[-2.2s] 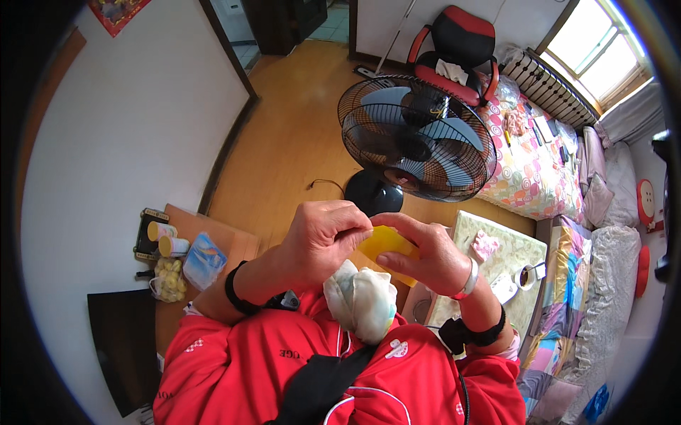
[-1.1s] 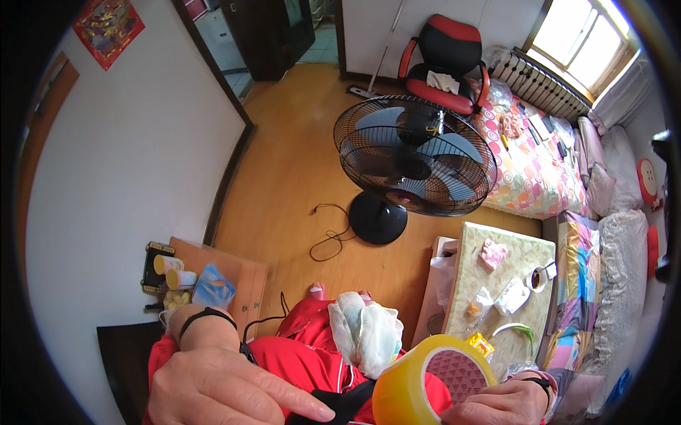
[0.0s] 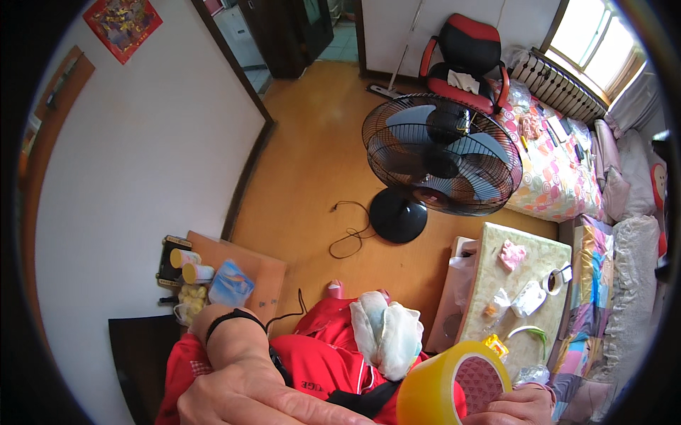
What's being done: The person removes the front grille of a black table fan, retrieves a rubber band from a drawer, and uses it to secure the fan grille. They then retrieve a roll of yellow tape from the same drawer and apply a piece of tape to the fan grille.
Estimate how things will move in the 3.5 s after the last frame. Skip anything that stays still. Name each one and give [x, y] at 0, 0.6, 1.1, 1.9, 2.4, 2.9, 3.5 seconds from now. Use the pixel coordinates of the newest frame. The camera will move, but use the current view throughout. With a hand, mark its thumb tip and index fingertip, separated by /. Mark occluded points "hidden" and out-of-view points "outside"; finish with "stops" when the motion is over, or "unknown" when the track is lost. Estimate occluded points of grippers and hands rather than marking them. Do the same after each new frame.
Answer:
yellow tape roll: [455, 389] [451, 246] [429, 241] [409, 260] [399, 294] [412, 302] [419, 301]
piece of clear tape: hidden [392, 263] [409, 270] hidden hidden hidden hidden
left hand: outside [376, 249]/[390, 257] [399, 255]/[407, 255] [411, 254]/[417, 254] [406, 278]/[411, 279] [414, 303]/[419, 304] [417, 307]/[423, 308]
right hand: outside [465, 246]/[456, 233] [444, 244]/[431, 229] [412, 276]/[418, 233] [435, 290]/[419, 264] [436, 291]/[432, 270] [449, 288]/[453, 267]

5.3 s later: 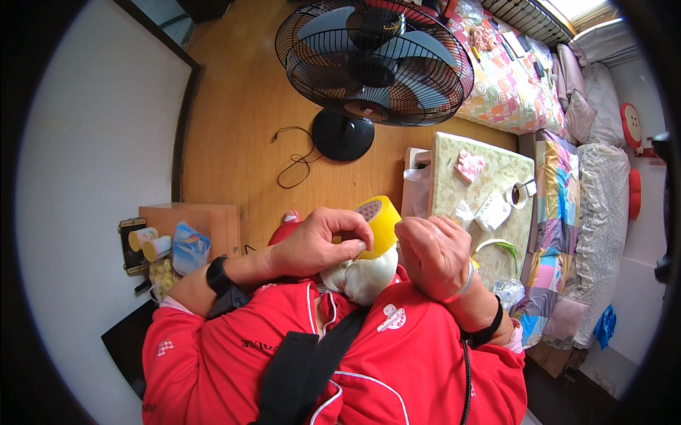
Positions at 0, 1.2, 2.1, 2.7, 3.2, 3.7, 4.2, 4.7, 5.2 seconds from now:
yellow tape roll: [375, 226] [375, 229] [371, 228] [420, 225] [443, 235] [452, 233] [452, 233] [452, 233] hidden
piece of clear tape: hidden hidden hidden [375, 190] [362, 179] [394, 170] [385, 127] [371, 97] [412, 82]
left hand: [360, 248]/[367, 251] [364, 245]/[370, 246] [356, 227]/[363, 229] [374, 181]/[381, 181] [356, 169]/[364, 169] [388, 164]/[397, 162] [377, 118]/[387, 113] [351, 90]/[362, 81] [373, 46]/[379, 31]
right hand: [404, 234]/[402, 226] [410, 228]/[412, 192] [399, 224]/[393, 223] [408, 228]/[407, 227] [426, 237]/[431, 236] [429, 197]/[424, 186] [385, 142]/[396, 127] [381, 112]/[384, 105] [422, 93]/[423, 83]

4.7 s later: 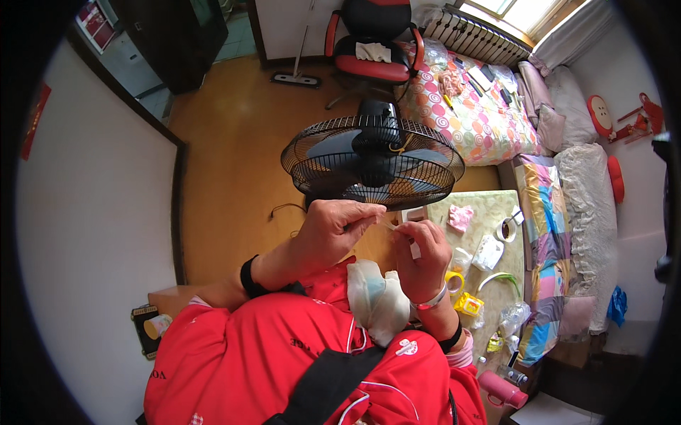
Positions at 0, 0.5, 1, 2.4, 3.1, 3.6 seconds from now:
piece of clear tape: [389, 224] [422, 207] [432, 191] [430, 166] [432, 175] [434, 173]
left hand: [371, 219]/[380, 210] [379, 164]/[384, 148] [397, 171]/[393, 166] [400, 142]/[395, 132] [402, 142]/[395, 134] [406, 141]/[402, 132]
right hand: [399, 235]/[402, 231] [431, 215]/[432, 210] [437, 190]/[446, 190] [434, 173]/[447, 167] [427, 178]/[439, 175] [428, 165]/[440, 154]

